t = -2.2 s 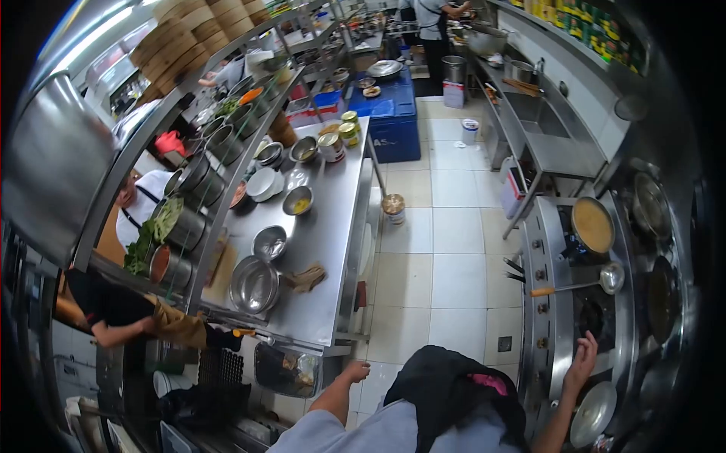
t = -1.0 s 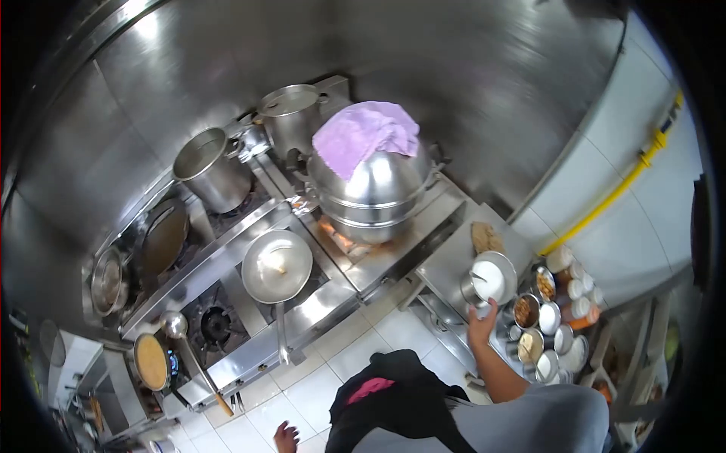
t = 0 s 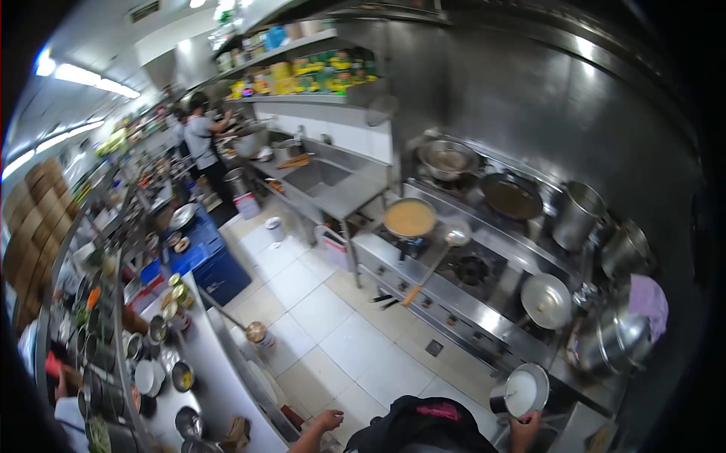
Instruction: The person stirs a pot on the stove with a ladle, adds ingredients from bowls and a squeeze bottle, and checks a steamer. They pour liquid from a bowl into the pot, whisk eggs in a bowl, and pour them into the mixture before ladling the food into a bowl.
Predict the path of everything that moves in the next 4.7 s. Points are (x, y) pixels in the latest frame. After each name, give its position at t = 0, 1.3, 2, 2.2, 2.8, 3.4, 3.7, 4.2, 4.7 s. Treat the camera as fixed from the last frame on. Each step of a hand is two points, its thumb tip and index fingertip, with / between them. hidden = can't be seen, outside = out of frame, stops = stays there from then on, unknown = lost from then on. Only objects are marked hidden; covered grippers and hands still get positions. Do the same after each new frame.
steel container of white slurry: (522, 392) (249, 305) (200, 337) (193, 339) stops
small metal spoon: (509, 395) (266, 327) (200, 359) (193, 365) (188, 356) (187, 359) (192, 368) (196, 350) (202, 367)
left hand: (343, 415)/(344, 411) (273, 334)/(272, 339) (205, 367)/(204, 371) (201, 374)/(199, 377) (187, 363)/(190, 363) (187, 368)/(189, 370) (188, 373)/(190, 375) (197, 361)/(199, 362) (201, 372)/(203, 373)
right hand: (507, 415)/(524, 416) (280, 331)/(282, 317) (227, 358)/(226, 346) (220, 362)/(219, 349) (214, 362)/(211, 349) stops

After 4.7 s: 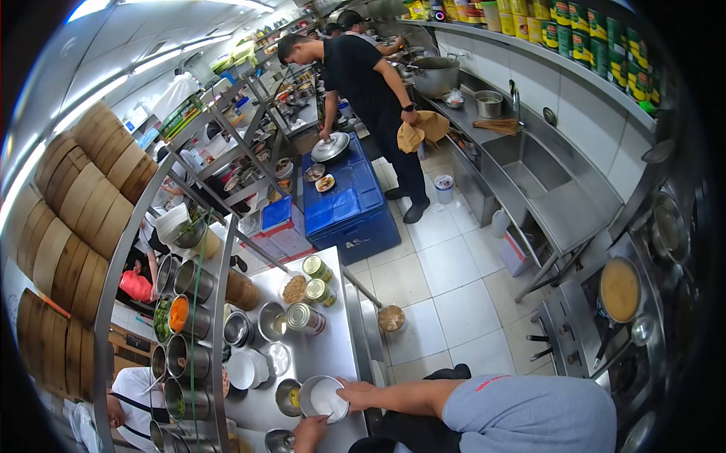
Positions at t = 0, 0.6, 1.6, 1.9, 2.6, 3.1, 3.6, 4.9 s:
small metal spoon: (328, 416) (320, 412) (337, 409) (319, 391) (311, 411) (313, 411) (320, 409) (334, 408)
left hand: (324, 418)/(325, 414) (316, 421)/(315, 418) (335, 415)/(334, 410) (325, 404)/(320, 402) (303, 410)/(303, 407) (306, 412)/(305, 410) (312, 411)/(312, 411) (321, 417)/(327, 408)

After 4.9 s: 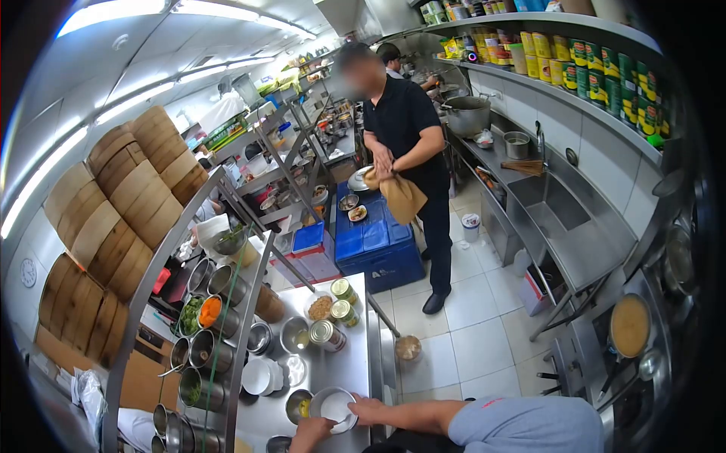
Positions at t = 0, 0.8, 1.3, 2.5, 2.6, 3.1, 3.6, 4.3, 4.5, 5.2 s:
steel container of white slurry: (334, 409) (334, 410) (334, 410) (332, 408) (332, 409) (331, 409) (332, 409) (336, 411) (343, 411) (471, 382)
small metal spoon: (343, 420) (320, 421) (331, 425) (339, 408) (334, 406) (336, 414) (346, 411) (341, 428) (337, 432) (495, 401)
left hand: (328, 427)/(335, 420) (313, 420)/(314, 418) (323, 425)/(325, 422) (338, 419)/(339, 413) (334, 417)/(332, 412) (336, 426)/(336, 420) (350, 423)/(345, 417) (345, 425)/(341, 423) (341, 427)/(341, 422) (393, 408)/(397, 402)
right hand: (353, 419)/(353, 405) (355, 420)/(354, 407) (353, 422)/(354, 408) (353, 420)/(355, 408) (353, 420)/(354, 407) (353, 421)/(355, 408) (355, 421)/(354, 408) (356, 422)/(359, 412) (362, 426)/(367, 413) (470, 409)/(489, 400)

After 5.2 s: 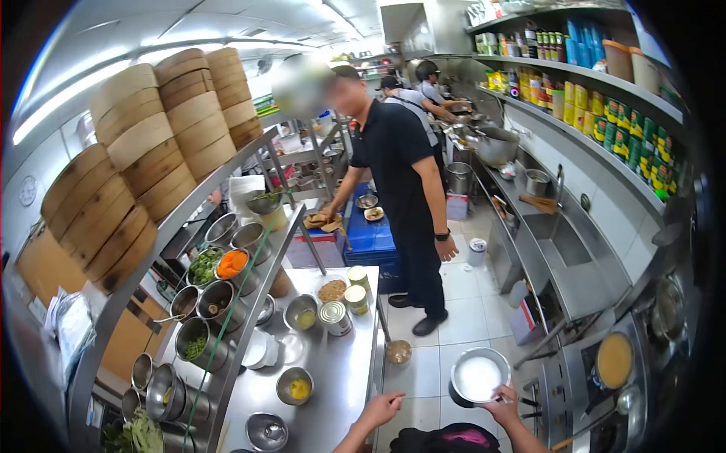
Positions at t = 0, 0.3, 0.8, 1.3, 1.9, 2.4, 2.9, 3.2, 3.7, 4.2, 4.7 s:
steel container of white slurry: (480, 377) (522, 380) (541, 382) (594, 387) outside outside (620, 438) (626, 429) stops
steel ladle with wooden handle: (596, 422) (596, 422) (596, 422) (596, 422) (612, 416) (633, 390) (602, 354) (610, 360) (610, 372) (604, 347) (599, 354)
small metal spoon: (500, 398) (538, 403) (557, 404) (597, 418) hidden hidden hidden hidden hidden hidden hidden
left hand: (400, 396)/(403, 391) (425, 408)/(427, 401) (444, 415)/(445, 408) (501, 409)/(499, 406) (575, 452)/(570, 448) (604, 413)/(600, 416) (585, 371)/(587, 359) (596, 376)/(596, 363) (582, 383)/(593, 371) (579, 352)/(590, 343) (586, 366)/(585, 360)
right hand: (475, 403)/(494, 397) (515, 405)/(534, 400) (534, 407)/(551, 404) (584, 418)/(594, 415) unknown

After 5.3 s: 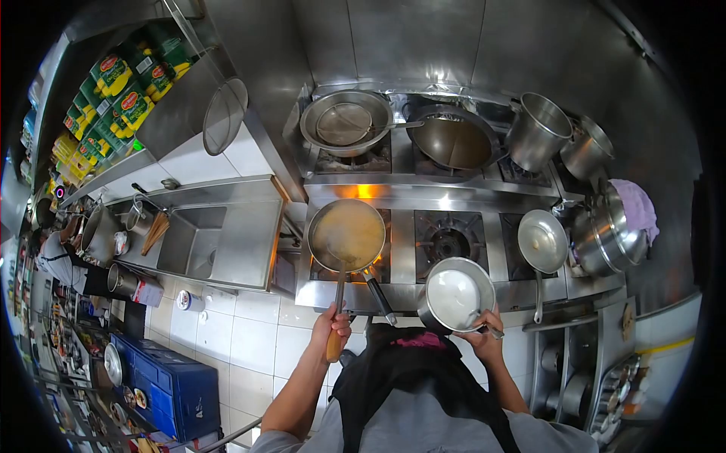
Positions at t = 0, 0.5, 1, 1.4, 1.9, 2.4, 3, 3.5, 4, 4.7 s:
steel container of white slurry: (457, 296) (456, 297) (453, 295) (452, 293) (432, 263) (388, 222) (374, 213) (370, 212) stops
steel ladle with wooden handle: (340, 290) (318, 274) (338, 280) (339, 293) (313, 286) (333, 296) (293, 285) (305, 296) (285, 291) (299, 297)
small metal spoon: (488, 325) (486, 326) (484, 325) (481, 322) (463, 286) (411, 235) (393, 226) (387, 225) stops
left hand: (332, 301)/(341, 300) (323, 301)/(312, 285) (344, 299)/(345, 295) (340, 313)/(342, 310) (320, 306)/(310, 289) (347, 301)/(347, 293) (320, 308)/(308, 288) (338, 301)/(338, 299) (312, 313)/(303, 295) (330, 311)/(331, 299)
right hand: (454, 332)/(477, 324) (453, 333)/(474, 325) (451, 329)/(473, 323) (450, 328)/(471, 321) (437, 295)/(458, 286) (397, 248)/(410, 234) (385, 237)/(394, 223) (382, 235)/(390, 220) stops

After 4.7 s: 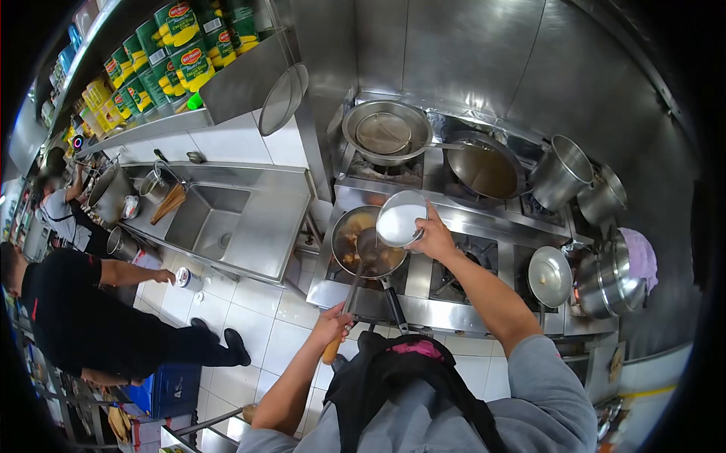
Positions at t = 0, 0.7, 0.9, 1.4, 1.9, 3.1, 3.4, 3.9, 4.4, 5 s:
steel ladle with wooden handle: (353, 292) (351, 278) (365, 276) (339, 295) (361, 277) (361, 280) (351, 297) (343, 283) (359, 291) (343, 284)
left hand: (350, 313)/(352, 301) (354, 301)/(347, 285) (365, 301)/(359, 287) (338, 326)/(331, 308) (363, 298)/(357, 285) (363, 302)/(357, 288) (350, 327)/(345, 308) (348, 306)/(339, 288) (357, 320)/(352, 303) (348, 307)/(338, 289)

